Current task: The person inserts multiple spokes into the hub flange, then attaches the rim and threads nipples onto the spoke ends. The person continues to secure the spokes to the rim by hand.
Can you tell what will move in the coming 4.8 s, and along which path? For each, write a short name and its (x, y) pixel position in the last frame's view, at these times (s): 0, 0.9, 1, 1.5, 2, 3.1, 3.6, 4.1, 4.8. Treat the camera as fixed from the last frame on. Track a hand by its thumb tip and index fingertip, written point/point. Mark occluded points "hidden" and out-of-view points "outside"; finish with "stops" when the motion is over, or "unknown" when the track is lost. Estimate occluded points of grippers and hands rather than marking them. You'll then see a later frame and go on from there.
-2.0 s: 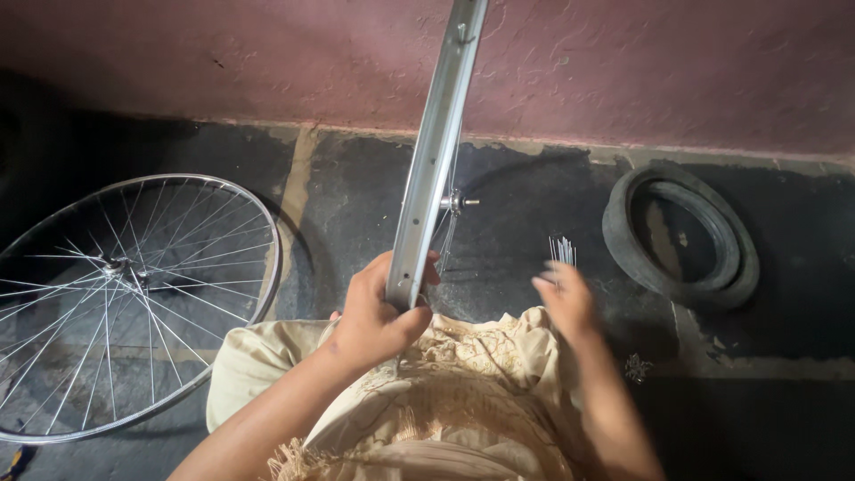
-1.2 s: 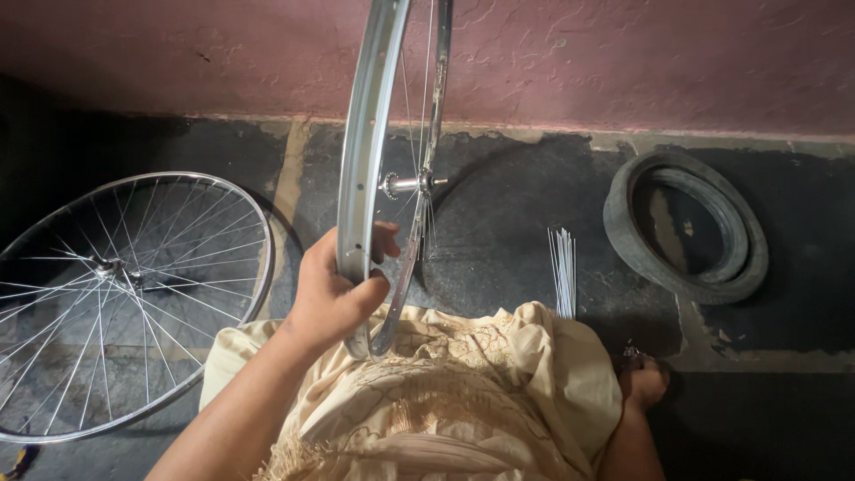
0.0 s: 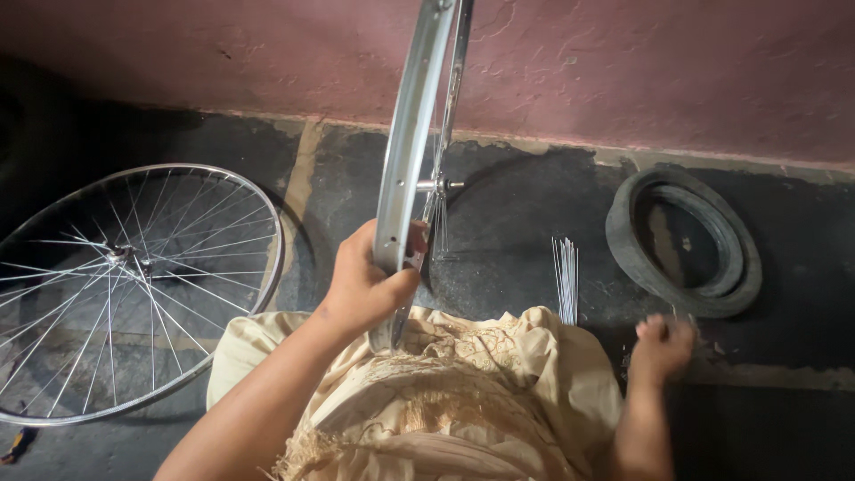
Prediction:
small metal spoke nipple: (651, 321) (386, 263) (390, 258) (385, 267) (397, 266) (387, 276) (387, 276) (388, 275) (386, 293)
left hand: (409, 269)/(420, 234) (422, 269)/(417, 247) (421, 271)/(417, 243) (426, 275)/(419, 254) (419, 278)/(427, 251) (421, 281)/(422, 259) (421, 293)/(418, 258) (414, 298)/(416, 258) (414, 303)/(415, 257)
right hand: (657, 313)/(662, 314) (394, 267)/(405, 255) (398, 262)/(402, 255) (391, 275)/(398, 269) (403, 272)/(423, 242) (390, 287)/(409, 247) (373, 285)/(383, 269) (375, 303)/(393, 269) (372, 304)/(386, 277)

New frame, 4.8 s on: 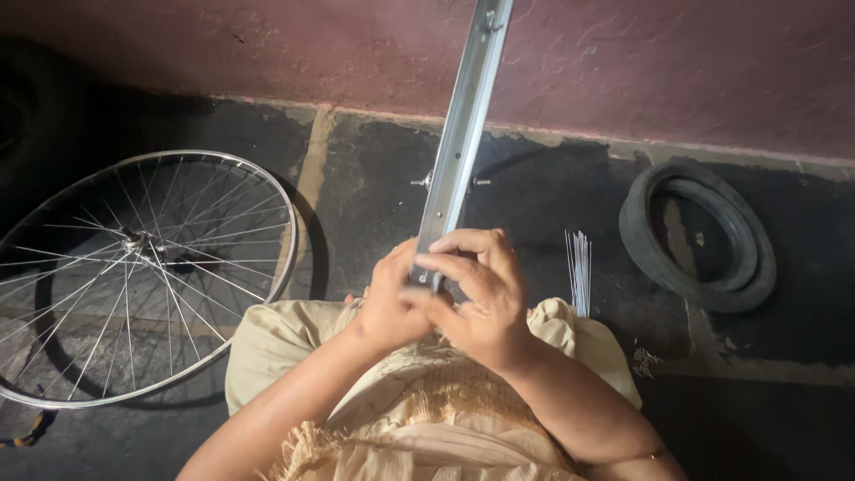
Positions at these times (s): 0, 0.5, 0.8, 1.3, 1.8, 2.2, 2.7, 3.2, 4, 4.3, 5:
partly laced silver wheel rim with hub: (457, 150) (437, 172) (436, 170) (445, 156) (458, 161) (471, 160) (457, 162) (458, 167) (462, 161) (454, 152) (459, 155)
small metal spoke nipple: (422, 278) (397, 285) (395, 299) hidden hidden hidden hidden hidden hidden hidden hidden
thin steel spoke: hidden hidden hidden (460, 238) (485, 250) (482, 214) (471, 206) hidden hidden hidden hidden
left hand: (442, 290)/(444, 244) (422, 301)/(433, 259) (418, 311)/(431, 269) (424, 246)/(403, 185) (452, 252)/(442, 216) (458, 285)/(449, 235) (450, 287)/(434, 266) (453, 289)/(429, 275) (446, 284)/(447, 234) (445, 267)/(446, 229) (451, 267)/(452, 232)
right hand: (406, 290)/(424, 263) (490, 187)/(495, 185) (443, 202)/(462, 215) (454, 220)/(462, 224) (486, 240)/(491, 250) (488, 216)/(482, 226) (464, 208)/(457, 217) (457, 206)/(448, 204) (597, 305)/(622, 291) (632, 352)/(655, 353) (660, 322)/(665, 321)

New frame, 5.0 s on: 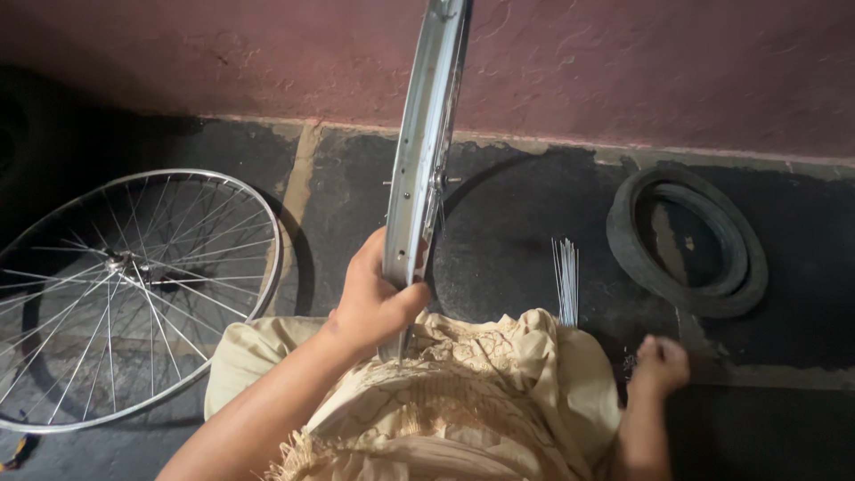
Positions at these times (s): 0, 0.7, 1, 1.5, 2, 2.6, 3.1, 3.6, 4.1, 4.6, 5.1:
partly laced silver wheel rim with hub: (422, 171) (422, 171) (421, 174) (426, 177) (429, 177) (436, 176) (431, 182) (430, 178) (426, 177) (398, 193) (410, 184)
small metal spoke nipple: (649, 341) (402, 287) (405, 287) (398, 291) (393, 295) (399, 299) (396, 306) (402, 304) (387, 296) (353, 294) (364, 307)
left hand: (418, 285)/(417, 249) (421, 298)/(420, 263) (427, 297)/(426, 269) (435, 296)/(429, 269) (436, 299)/(431, 271) (436, 312)/(433, 275) (436, 314)/(431, 280) (430, 315)/(428, 273) (426, 311)/(424, 279) (382, 318)/(388, 275) (388, 326)/(400, 281)
right hand: (650, 331)/(656, 330) (409, 297)/(403, 282) (412, 293)/(412, 281) (406, 294)/(426, 276) (398, 297)/(407, 284) (400, 319)/(407, 285) (396, 312)/(404, 295) (391, 316)/(404, 294) (395, 314)/(394, 302) (464, 216)/(467, 212) (441, 212)/(451, 222)

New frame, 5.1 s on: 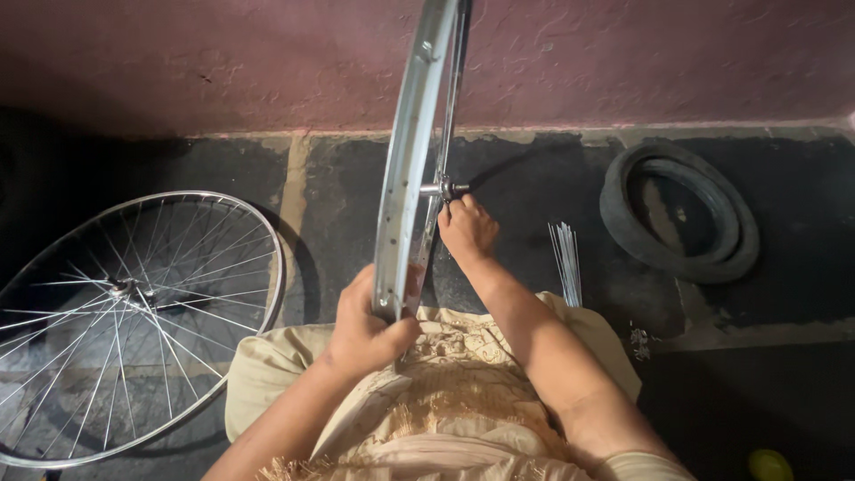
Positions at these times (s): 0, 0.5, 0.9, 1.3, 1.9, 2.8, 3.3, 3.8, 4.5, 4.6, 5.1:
partly laced silver wheel rim with hub: (417, 176) (420, 153) (422, 181) (420, 185) (423, 178) (427, 182) (396, 178) (395, 172) (414, 174) (419, 176) (411, 175)
thin steel spoke: hidden (455, 232) (467, 247) (446, 227) hidden hidden hidden hidden hidden hidden hidden
left hand: (408, 316)/(416, 272) (416, 286)/(407, 262) (430, 260)/(420, 232) (439, 263)/(416, 248) (448, 280)/(422, 264) (437, 292)/(428, 246) (381, 264)/(389, 231) (368, 255)/(374, 226) (396, 270)/(404, 238) (403, 271)/(410, 241) (423, 276)/(419, 251)
right hand: (443, 206)/(453, 215) (453, 241)/(448, 254) (480, 262)/(472, 279) (455, 236)/(448, 247) (440, 220)/(419, 230) (433, 238)/(412, 239) (620, 318)/(647, 309) (631, 333)/(645, 332) (634, 337)/(640, 331) (648, 330)/(653, 328) (541, 261)/(548, 245)

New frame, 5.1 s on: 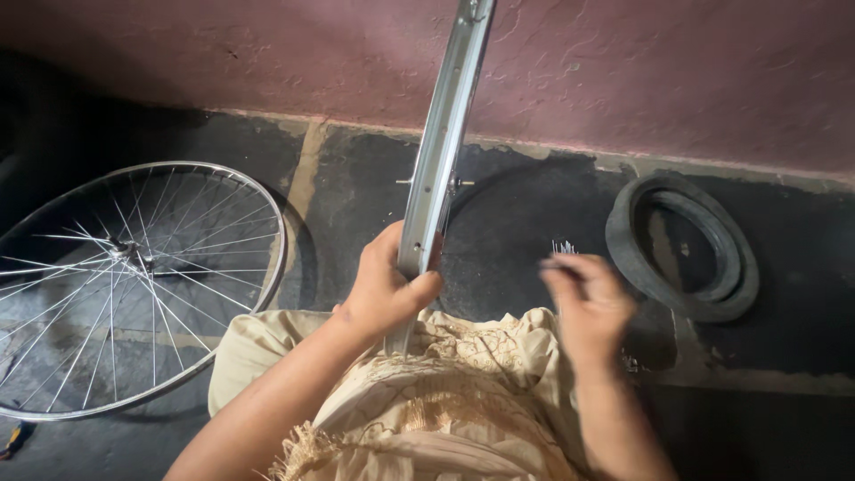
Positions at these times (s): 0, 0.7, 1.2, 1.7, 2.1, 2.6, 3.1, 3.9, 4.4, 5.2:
partly laced silver wheel rim with hub: (434, 171) (441, 167) (443, 164) (442, 161) (445, 164) (441, 163) (440, 169) (423, 185) (424, 180) (431, 179)
small metal spoke nipple: (545, 265) (400, 271) (408, 263) (406, 278) (406, 281) (410, 287) (401, 280) (378, 292) (377, 298) (384, 300)
left hand: (434, 275)/(432, 249) (438, 288)/(430, 253) (437, 287)/(430, 243) (441, 290)/(431, 253) (441, 296)/(432, 254) (434, 293)/(431, 258) (436, 296)/(429, 265) (400, 312)/(405, 278) (400, 314)/(407, 280) (406, 318)/(412, 284)
right hand: (552, 276)/(561, 260) (419, 290)/(401, 268) (427, 291)/(413, 267) (406, 279)/(418, 265) (405, 284)/(411, 272) (402, 297)/(419, 277) (409, 293)/(402, 277) (487, 208)/(489, 202) (437, 204)/(451, 215) (440, 202)/(451, 214)

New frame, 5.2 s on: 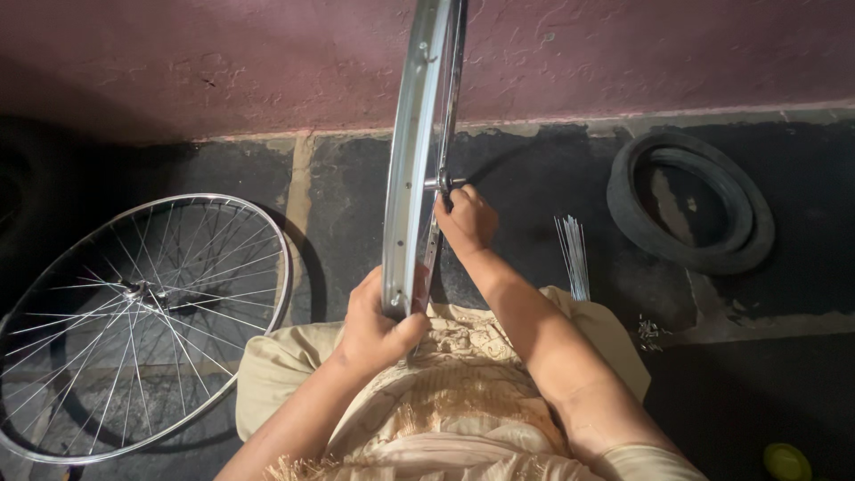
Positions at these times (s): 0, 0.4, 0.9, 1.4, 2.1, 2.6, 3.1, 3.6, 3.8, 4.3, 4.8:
partly laced silver wheel rim with hub: (422, 174) (428, 167) (420, 168) (431, 176) (445, 177) (447, 179) (443, 177) (451, 179) (453, 182) (411, 179) (398, 176)
small metal spoke nipple: (394, 301) (398, 235) (399, 205) (449, 42) (464, 71) (467, 70) (462, 64) (464, 73) (474, 77) hidden hidden
thin steel spoke: hidden hidden (456, 250) (469, 225) (471, 211) (472, 218) (472, 218) hidden hidden hidden hidden
left hand: (418, 316)/(419, 280) (418, 254)/(419, 218) (420, 315)/(408, 293) (447, 237)/(426, 200) (451, 302)/(424, 275) (447, 304)/(422, 296) (445, 301)/(416, 297) (430, 332)/(425, 275) (430, 338)/(440, 293) (410, 267)/(410, 244) (395, 257)/(398, 234)
right hand: (438, 195)/(451, 205) (447, 204)/(447, 210) (453, 240)/(446, 243) (470, 243)/(470, 250) (466, 218)/(460, 220) (457, 228)/(450, 225) (458, 229)/(449, 226) (462, 255)/(437, 249) (434, 261)/(423, 261) (585, 291)/(600, 275) (627, 314)/(643, 311)

